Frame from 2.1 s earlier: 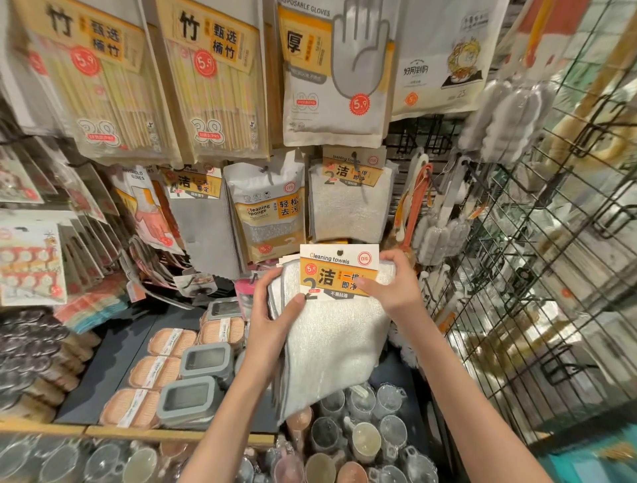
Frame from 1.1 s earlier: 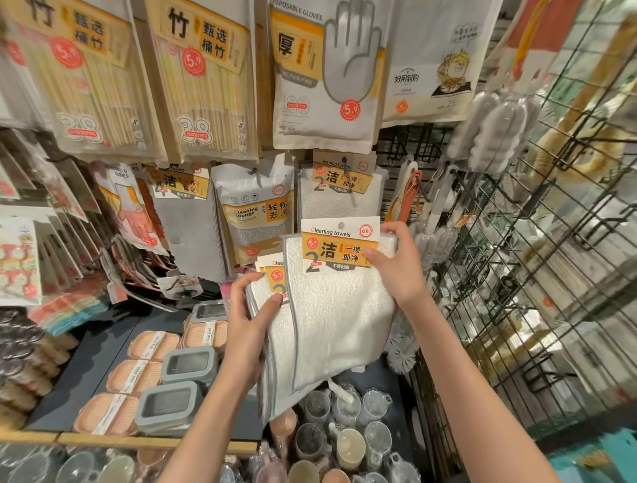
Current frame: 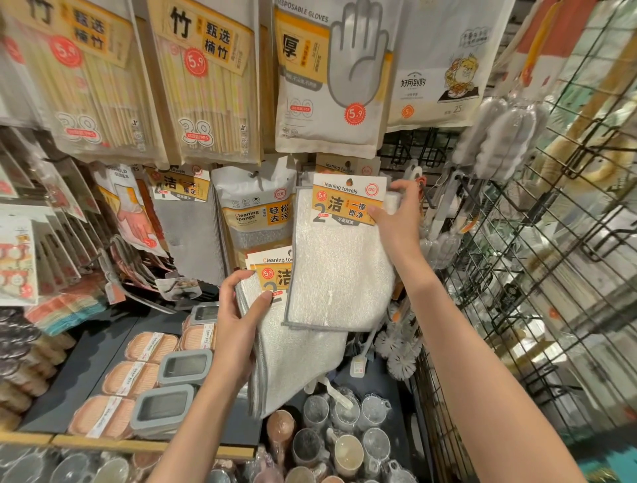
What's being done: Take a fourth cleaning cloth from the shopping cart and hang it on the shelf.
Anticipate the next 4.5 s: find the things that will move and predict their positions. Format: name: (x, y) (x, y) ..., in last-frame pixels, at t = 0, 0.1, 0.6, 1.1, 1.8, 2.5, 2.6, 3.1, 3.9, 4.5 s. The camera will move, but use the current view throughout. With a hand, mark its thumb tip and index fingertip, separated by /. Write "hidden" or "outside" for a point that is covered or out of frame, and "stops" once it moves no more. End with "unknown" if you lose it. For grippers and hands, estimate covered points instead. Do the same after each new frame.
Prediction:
white cleaning cloth with yellow label: (341, 252) (343, 250) (342, 217) (344, 205) (344, 205) (344, 205) (344, 205) (344, 205) hidden hidden
white cleaning cloth with yellow label: (291, 344) (294, 341) (289, 329) (300, 333) (316, 347) (327, 345) (330, 343) (334, 322) (342, 261) (338, 252)
white cleaning cloth with yellow label: hidden hidden hidden hidden hidden hidden hidden (271, 344) (283, 344) (288, 336)
left hand: (271, 293)/(256, 273) (272, 292)/(256, 273) (266, 297)/(252, 278) (274, 296)/(260, 278) (290, 304)/(270, 281) (292, 303)/(268, 281) (285, 295)/(268, 280) (280, 294)/(262, 273) (274, 291)/(257, 270) (267, 291)/(254, 270)
right hand: (373, 206)/(388, 186) (371, 205)/(379, 188) (353, 195)/(355, 175) (342, 239)/(344, 220) (331, 292)/(344, 254) (347, 287)/(364, 263) (349, 283)/(365, 261) (361, 265)/(373, 249) (375, 202)/(390, 189) (373, 203)/(385, 187)

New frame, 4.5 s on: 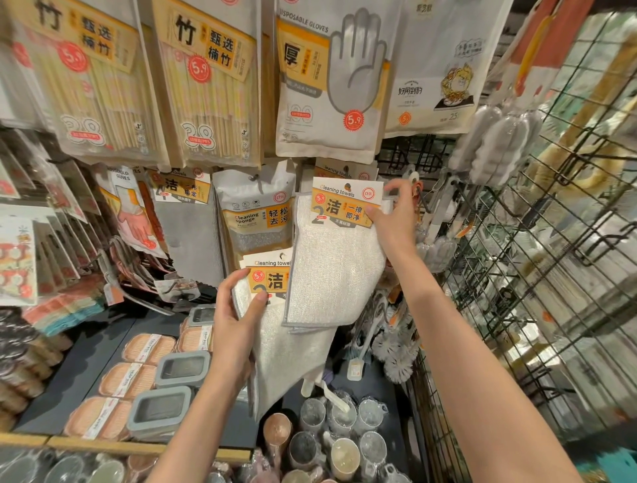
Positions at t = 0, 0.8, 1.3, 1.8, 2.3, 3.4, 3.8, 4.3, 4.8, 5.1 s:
white cleaning cloth with yellow label: (335, 254) (334, 219) (329, 211) (339, 207) (339, 207) (339, 207) (339, 207) hidden hidden hidden
white cleaning cloth with yellow label: (286, 337) (289, 322) (281, 320) (285, 334) (316, 331) (326, 299) (336, 275) (338, 253) (338, 248) (337, 238)
white cleaning cloth with yellow label: hidden hidden hidden hidden hidden (270, 319) (279, 312) (276, 305) stops
left hand: (265, 292)/(253, 271) (265, 291)/(252, 269) (259, 289)/(246, 266) (264, 296)/(250, 272) (291, 303)/(267, 275) (278, 279)/(265, 250) (276, 273)/(257, 246) (263, 273)/(246, 245) (261, 277)/(245, 249) (251, 280)/(233, 254)
right hand: (370, 206)/(382, 192) (353, 199)/(356, 180) (350, 211)/(364, 181) (338, 235)/(345, 213) (331, 280)/(339, 249) (345, 249)/(357, 230) (357, 222)/(369, 205) (364, 202)/(374, 186) (366, 203)/(368, 194) (360, 196)/(358, 186)

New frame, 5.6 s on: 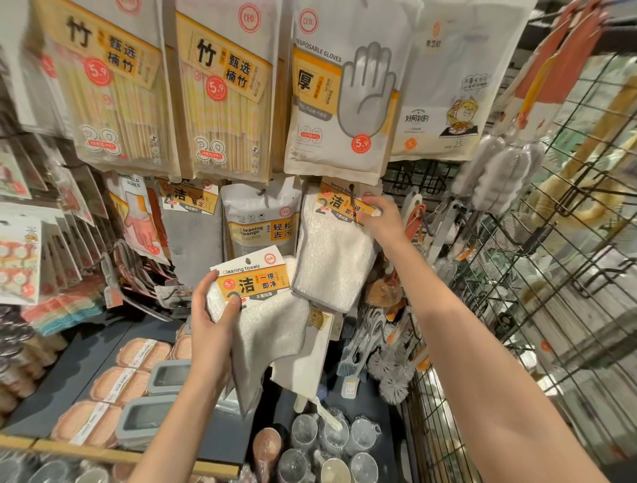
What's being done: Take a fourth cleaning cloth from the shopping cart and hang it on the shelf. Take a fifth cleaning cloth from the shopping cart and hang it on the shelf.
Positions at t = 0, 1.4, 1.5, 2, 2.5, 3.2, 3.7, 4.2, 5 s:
white cleaning cloth with yellow label: (336, 247) (345, 214) (345, 214) hidden hidden hidden hidden hidden hidden
white cleaning cloth with yellow label: (263, 321) (321, 308) (327, 296) (345, 255) (341, 246) (345, 230) (346, 238) (346, 238) hidden
left hand: (238, 297)/(222, 270) (295, 282)/(295, 268) (301, 273)/(304, 253) (317, 247)/(326, 214) (323, 241)/(327, 205) (328, 252)/(324, 218) (265, 295)/(262, 262) outside unknown
right hand: (359, 214)/(361, 198) (345, 266)/(341, 255) (355, 256)/(348, 244) (377, 227)/(370, 212) (367, 230)/(363, 205) (363, 231)/(377, 203) (313, 273)/(327, 244) outside/(29, 429) unknown

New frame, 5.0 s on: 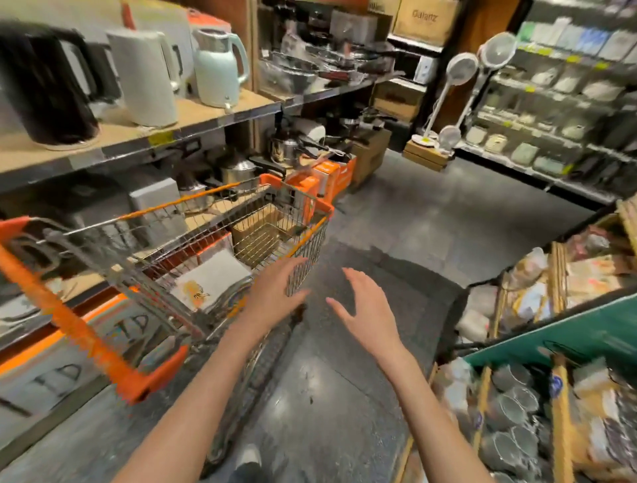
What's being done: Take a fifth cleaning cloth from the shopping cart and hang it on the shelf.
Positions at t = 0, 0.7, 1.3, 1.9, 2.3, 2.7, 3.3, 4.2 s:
white cleaning cloth with yellow label: (211, 281) (211, 281) (211, 281) (211, 281) (215, 278) (218, 278) (220, 274) (207, 257)
left hand: (309, 287)/(307, 255) (252, 222)/(245, 206) (222, 247)/(205, 247) (212, 288)/(191, 295) (209, 289)/(183, 297) (211, 287)/(181, 298) (213, 284)/(179, 285) (207, 253)/(169, 260)
right hand: (327, 296)/(345, 265) (260, 217)/(267, 203) (220, 222)/(213, 218) (196, 270)/(184, 261) (194, 281)/(173, 271) (197, 285)/(171, 275) (199, 281)/(181, 273) (197, 249)/(178, 239)

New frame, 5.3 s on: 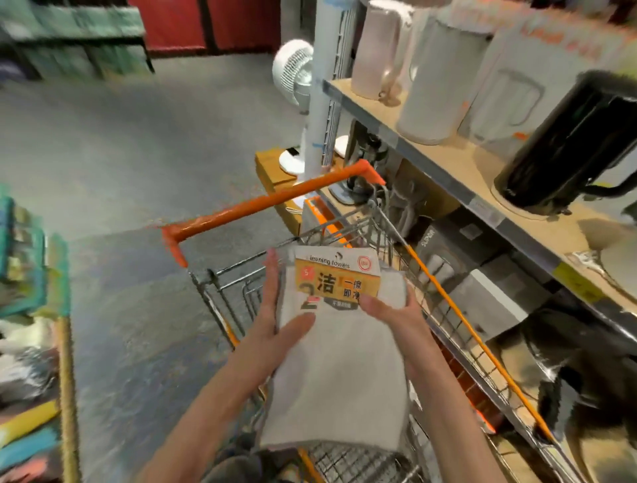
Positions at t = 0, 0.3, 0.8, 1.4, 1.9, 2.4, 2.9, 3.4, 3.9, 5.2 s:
white cleaning cloth with yellow label: (338, 354) (266, 340) (13, 322) outside outside outside outside outside outside outside
left hand: (318, 311)/(271, 247) (229, 306)/(228, 272) outside outside outside outside outside outside unknown
right hand: (354, 305)/(380, 274) (280, 282)/(309, 244) (41, 247)/(94, 208) outside outside outside outside outside outside unknown

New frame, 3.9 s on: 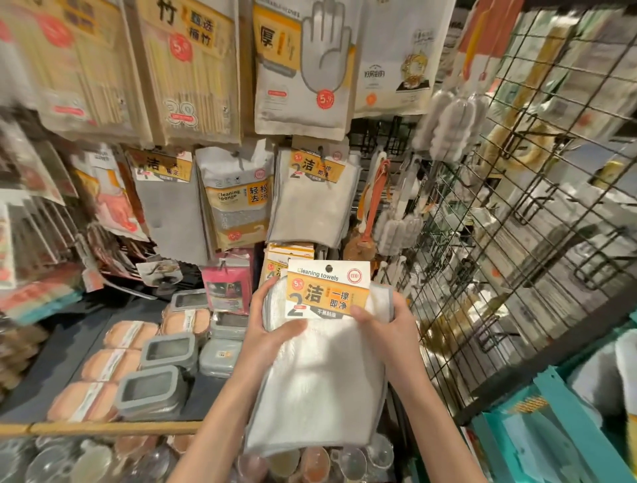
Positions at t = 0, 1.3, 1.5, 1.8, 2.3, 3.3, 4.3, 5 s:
white cleaning cloth with yellow label: (320, 354) (311, 280) (309, 265) (311, 238) (313, 227) (306, 201) (312, 200) (309, 196)
stack of white cleaning cloths: hidden (261, 294) (261, 290) (275, 302) (280, 294) (279, 287) (267, 315) (274, 296)
left hand: (310, 328)/(286, 278) (291, 253)/(268, 237) (281, 246)/(262, 231) (273, 247)/(255, 231) (265, 251)/(252, 231) (265, 259)/(247, 239) (248, 287)/(230, 266) (257, 270)/(240, 249)
right hand: (347, 306)/(361, 286) (332, 235)/(336, 206) (329, 222)/(329, 198) (333, 195)/(332, 175) (339, 185)/(338, 167) (322, 197)/(327, 160) (310, 239)/(304, 222) (316, 198)/(317, 160)

